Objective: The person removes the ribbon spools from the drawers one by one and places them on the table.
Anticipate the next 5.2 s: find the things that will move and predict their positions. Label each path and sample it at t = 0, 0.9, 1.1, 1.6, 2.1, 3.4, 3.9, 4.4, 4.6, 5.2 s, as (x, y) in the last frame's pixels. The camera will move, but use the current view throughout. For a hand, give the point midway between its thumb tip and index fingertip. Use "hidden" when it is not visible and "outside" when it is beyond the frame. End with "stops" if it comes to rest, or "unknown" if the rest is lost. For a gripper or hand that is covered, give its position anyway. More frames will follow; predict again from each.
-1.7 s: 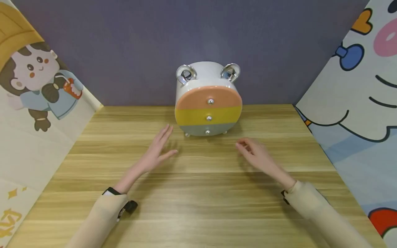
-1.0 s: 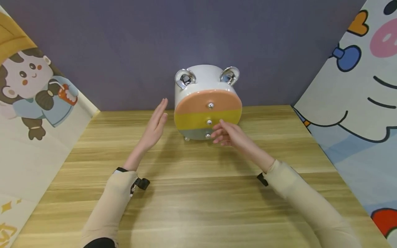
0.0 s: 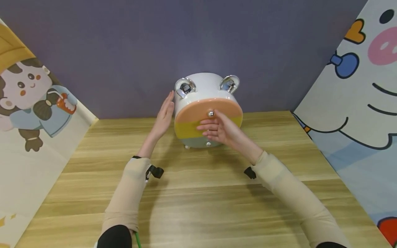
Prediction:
orange drawer with silver knob: (209, 110) (209, 110) (209, 110) (209, 110) (209, 112) (211, 121) (212, 124) (213, 127) (213, 128) (214, 132)
white ribbon spool with brown circles: hidden hidden hidden hidden hidden (194, 109) (194, 112) (195, 114) (195, 115) (196, 118)
cream ribbon spool with white center: hidden hidden hidden hidden hidden (223, 106) (224, 109) (226, 112) (226, 113) (228, 117)
right hand: (209, 116) (208, 114) (208, 113) (208, 113) (209, 116) (212, 126) (212, 129) (213, 131) (213, 133) (214, 138)

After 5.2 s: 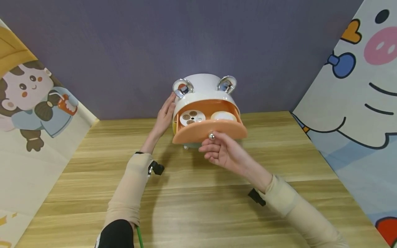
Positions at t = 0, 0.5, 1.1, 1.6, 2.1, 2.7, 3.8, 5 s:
orange drawer with silver knob: (210, 132) (211, 136) (211, 138) (212, 142) stops
white ribbon spool with brown circles: (192, 118) (192, 121) (193, 124) (193, 125) stops
cream ribbon spool with white center: (223, 117) (225, 121) (225, 123) (226, 125) (226, 127) stops
right hand: (211, 138) (212, 141) (212, 144) (214, 148) (214, 150) (214, 152) (213, 165) (205, 117)

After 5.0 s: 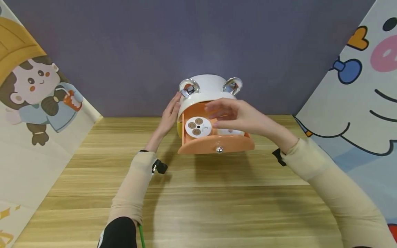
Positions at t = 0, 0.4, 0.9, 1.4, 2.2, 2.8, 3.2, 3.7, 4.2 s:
white ribbon spool with brown circles: (198, 127) (198, 127) (198, 127) (197, 127) (198, 126) (198, 125) (200, 122) (206, 119) (210, 115)
right hand: (212, 118) (208, 119) (204, 125) (203, 127) (201, 127) (201, 126) (204, 123) (209, 120) (214, 117)

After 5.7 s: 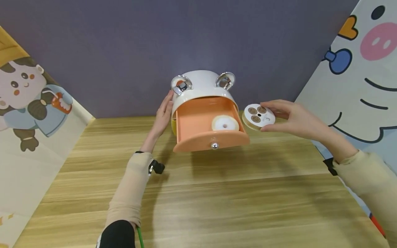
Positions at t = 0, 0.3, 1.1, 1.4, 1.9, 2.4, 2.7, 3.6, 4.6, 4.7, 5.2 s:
white ribbon spool with brown circles: (259, 116) (266, 123) (255, 149) (248, 157) (243, 166) (242, 168) stops
right hand: (265, 118) (272, 125) (259, 150) (252, 158) (247, 167) (246, 170) (246, 171) (259, 148) (244, 114) (239, 115) (231, 120)

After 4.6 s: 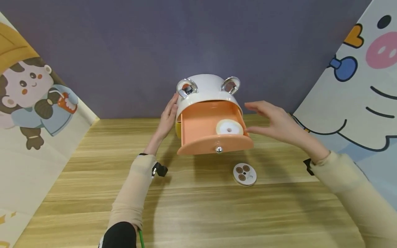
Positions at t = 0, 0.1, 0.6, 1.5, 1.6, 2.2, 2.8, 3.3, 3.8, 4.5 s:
cream ribbon spool with white center: (230, 129) (230, 129) (230, 129) (229, 129) (229, 129) (230, 129) (230, 127) (232, 124) (239, 120) (260, 123)
right hand: (249, 119) (244, 120) (236, 124) (228, 129) (229, 129) (227, 132) (228, 131) (230, 128) (237, 124) (257, 126)

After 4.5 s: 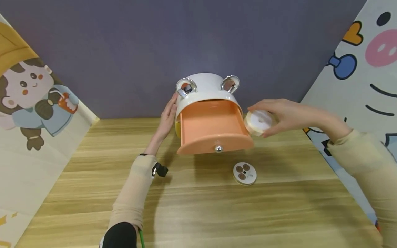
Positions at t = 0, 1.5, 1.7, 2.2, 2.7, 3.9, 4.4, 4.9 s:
cream ribbon spool with white center: (259, 122) (276, 157) (275, 161) (271, 166) (275, 171) stops
right hand: (257, 125) (276, 159) (275, 162) (272, 167) (274, 172) (274, 176) (273, 174) (261, 169)

